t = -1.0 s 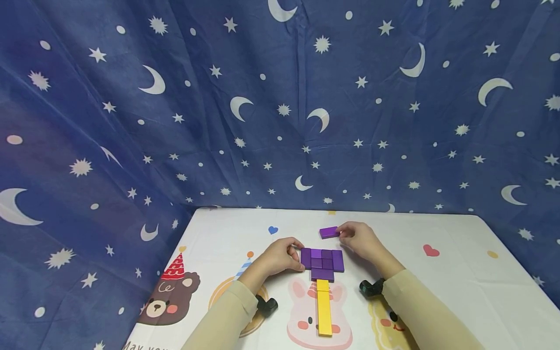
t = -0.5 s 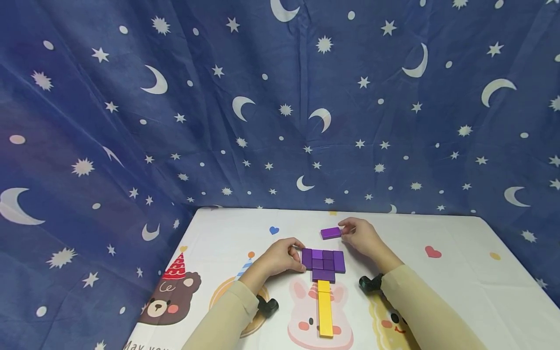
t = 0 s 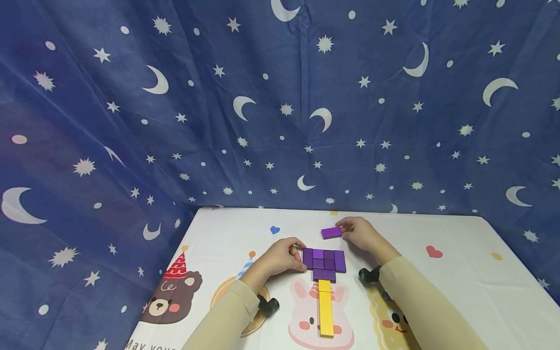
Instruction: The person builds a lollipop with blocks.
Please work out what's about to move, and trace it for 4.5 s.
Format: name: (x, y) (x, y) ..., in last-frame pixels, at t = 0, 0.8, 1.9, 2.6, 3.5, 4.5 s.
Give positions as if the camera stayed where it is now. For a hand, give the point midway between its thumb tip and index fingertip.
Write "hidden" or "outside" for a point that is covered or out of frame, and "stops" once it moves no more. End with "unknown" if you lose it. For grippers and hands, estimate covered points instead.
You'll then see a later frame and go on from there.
purple rectangular block: (332, 233) (330, 234) (328, 238) (325, 243) stops
right hand: (339, 230) (336, 235) (334, 240) (329, 244) stops

